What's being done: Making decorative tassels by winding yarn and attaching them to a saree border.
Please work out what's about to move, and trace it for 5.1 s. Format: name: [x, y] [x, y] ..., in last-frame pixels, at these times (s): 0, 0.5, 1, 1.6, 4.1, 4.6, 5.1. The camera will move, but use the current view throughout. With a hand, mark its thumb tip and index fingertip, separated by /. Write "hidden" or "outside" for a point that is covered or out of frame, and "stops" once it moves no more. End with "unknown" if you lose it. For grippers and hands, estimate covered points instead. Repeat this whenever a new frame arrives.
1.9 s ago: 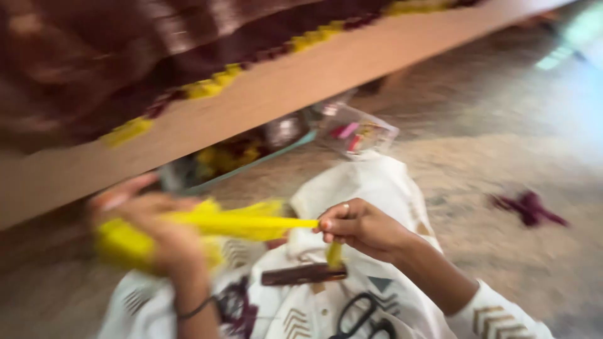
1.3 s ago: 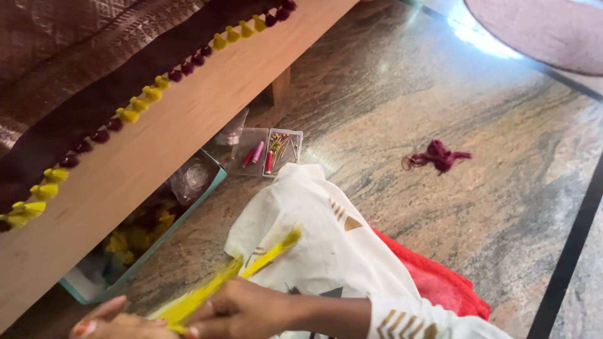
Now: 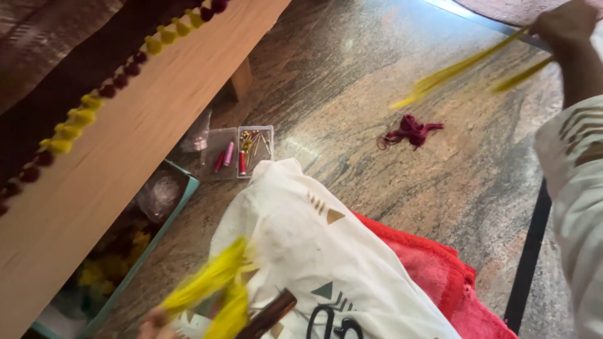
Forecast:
thin yellow thread bundle: [490, 52] [501, 109] [425, 150] [357, 286] [441, 161] [442, 163] [345, 192]
thick yellow thread bundle: hidden hidden outside hidden [554, 210] stops
right hand: [524, 35]/[538, 34] [488, 126]/[486, 135] [406, 178]/[412, 178] outside [431, 201]/[435, 195] [445, 184]/[446, 183] [345, 170]/[341, 164]

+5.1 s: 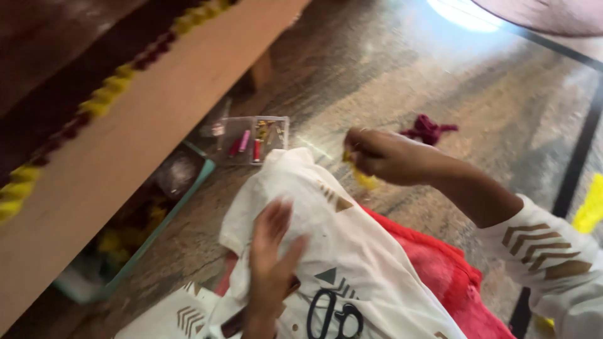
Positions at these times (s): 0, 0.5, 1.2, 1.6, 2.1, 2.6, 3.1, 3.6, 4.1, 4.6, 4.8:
thin yellow thread bundle: [361, 172] outside [214, 295] [212, 297] [215, 289] [215, 322] [235, 329] [230, 334] [218, 338] outside outside
left hand: [298, 242]/[275, 208] [157, 280]/[178, 286] [197, 303]/[212, 311] [184, 308]/[191, 301] [201, 308]/[200, 300] [234, 337]/[233, 326] outside outside outside outside outside
right hand: [358, 160]/[354, 155] [266, 220]/[262, 225] [327, 197]/[327, 198] [332, 193]/[332, 194] [302, 169]/[303, 172] [297, 232]/[295, 237] [282, 214]/[285, 219] [295, 208]/[296, 208] [299, 214]/[298, 212] [244, 335]/[241, 331] [229, 325]/[227, 326]

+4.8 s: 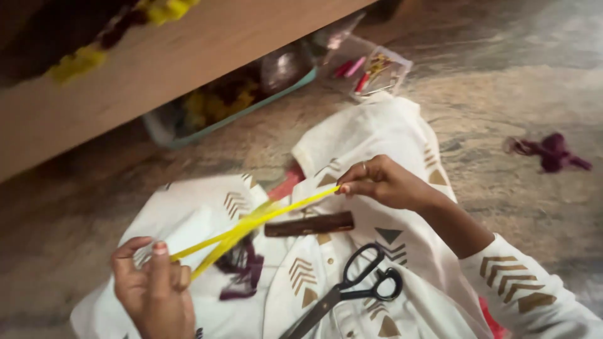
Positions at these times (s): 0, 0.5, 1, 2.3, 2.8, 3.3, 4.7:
thin yellow thread bundle: [231, 234] [323, 194] [348, 180] [362, 187] [356, 187] [360, 191] [353, 189]
brown comb: [309, 225] [309, 225] hidden [454, 148] [444, 143] [446, 139] [444, 154]
left hand: [164, 249]/[149, 242] [279, 210]/[273, 203] [311, 188]/[309, 178] [331, 202]/[333, 192] [323, 204]/[325, 194] [326, 209]/[328, 199] [315, 213]/[318, 204]
right hand: [343, 193]/[337, 193] [433, 146]/[433, 139] [334, 236]/[329, 215] [448, 173]/[438, 155] [469, 154]/[464, 139] [457, 147]/[451, 129] [452, 177]/[441, 155]

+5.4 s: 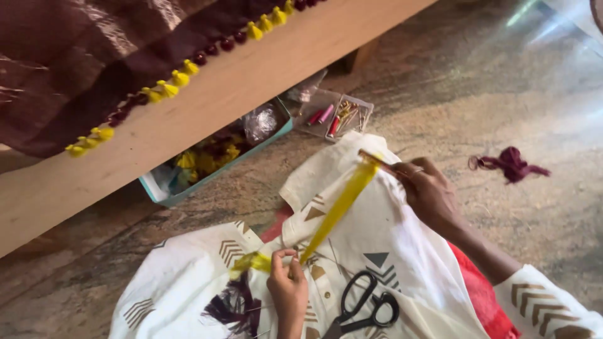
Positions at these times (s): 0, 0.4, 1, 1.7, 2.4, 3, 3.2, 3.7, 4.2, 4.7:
thin yellow thread bundle: [323, 231] [322, 233] [347, 220] outside outside outside outside outside outside outside
brown comb: [388, 169] [389, 162] [375, 221] [358, 297] [358, 297] [358, 297] [358, 297] [352, 303] [349, 212] [364, 217]
black-handled scissors: [351, 318] [351, 318] [351, 318] [351, 318] [351, 318] [351, 318] [351, 318] [351, 318] [351, 318] outside
left hand: [293, 260]/[291, 255] [294, 262]/[291, 257] [295, 243]/[291, 233] outside [237, 272]/[235, 268] [259, 288]/[250, 280] [259, 286]/[251, 280] [245, 280]/[240, 272] [228, 272]/[225, 263] [205, 265]/[206, 260]
right hand: [398, 183]/[392, 168] [399, 181]/[392, 167] [317, 263]/[308, 249] [252, 262]/[252, 263] [248, 275]/[244, 275] [261, 280]/[256, 278] [263, 278]/[258, 275] [364, 306]/[345, 287] [340, 213]/[326, 200] [386, 323]/[370, 323]

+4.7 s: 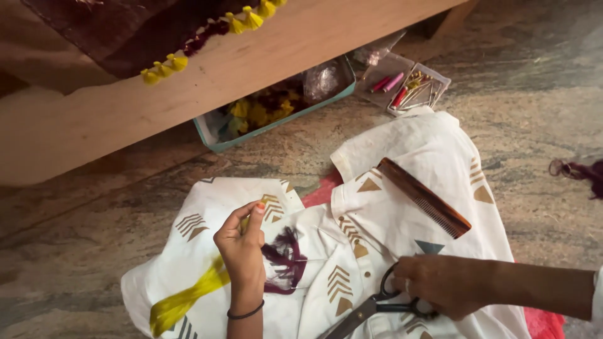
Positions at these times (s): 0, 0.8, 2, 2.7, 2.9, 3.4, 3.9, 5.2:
thin yellow thread bundle: [186, 299] [185, 300] [192, 300] [178, 310] [176, 313] [186, 299] [180, 299] [188, 291]
black-handled scissors: [375, 303] [358, 207] [303, 165] [355, 209] [397, 298] outside stops
large metal needle: [358, 231] [358, 231] [358, 231] [345, 231] [341, 232] [333, 232] [325, 206] [321, 198]
left hand: [260, 209]/[260, 205] [232, 159]/[232, 157] [240, 150]/[239, 149] [225, 153]/[224, 154] [237, 164]/[236, 165] [275, 193]/[276, 192] [274, 203]/[278, 204] [292, 205]/[295, 203]
right hand: [424, 306]/[407, 302] [358, 236]/[380, 227] [315, 195]/[331, 190] [368, 235]/[374, 225] [448, 305]/[426, 281] [339, 253]/[347, 247] [326, 215]/[329, 211] [318, 202]/[319, 200]

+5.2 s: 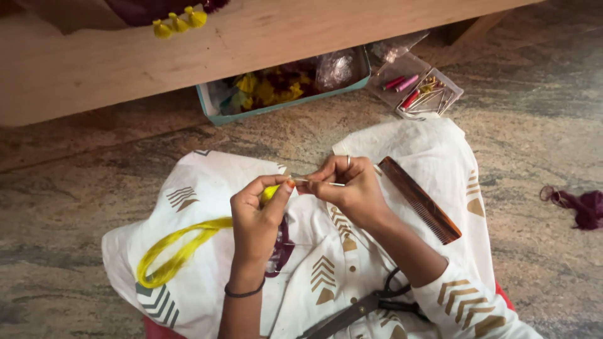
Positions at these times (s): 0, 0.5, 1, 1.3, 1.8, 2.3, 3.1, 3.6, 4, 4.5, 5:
thin yellow thread bundle: [174, 252] [177, 256] [177, 255] [179, 252] [169, 254] [170, 257] [176, 260] [182, 254] [186, 254] [196, 256] [250, 199]
large metal needle: [318, 183] [293, 175] [288, 181] [297, 200] [286, 179] hidden hidden hidden [294, 206] [301, 187] hidden
left hand: [289, 185]/[292, 184] [277, 177]/[283, 177] [271, 176]/[278, 179] [273, 179]/[280, 178] [280, 174]/[285, 180] [290, 191]/[286, 176] [283, 183]/[283, 187] [299, 200]/[286, 185] [312, 212]/[284, 198] [292, 178]/[292, 183] [180, 172]/[188, 156]
right hand: [315, 186]/[317, 184] [303, 183]/[304, 183] [296, 189]/[295, 188] [293, 188]/[289, 168] [296, 176]/[292, 172] [298, 180]/[292, 183] [297, 191]/[292, 181] [300, 188]/[297, 189] [305, 187]/[300, 188] [311, 177]/[303, 184] [318, 171]/[316, 171]

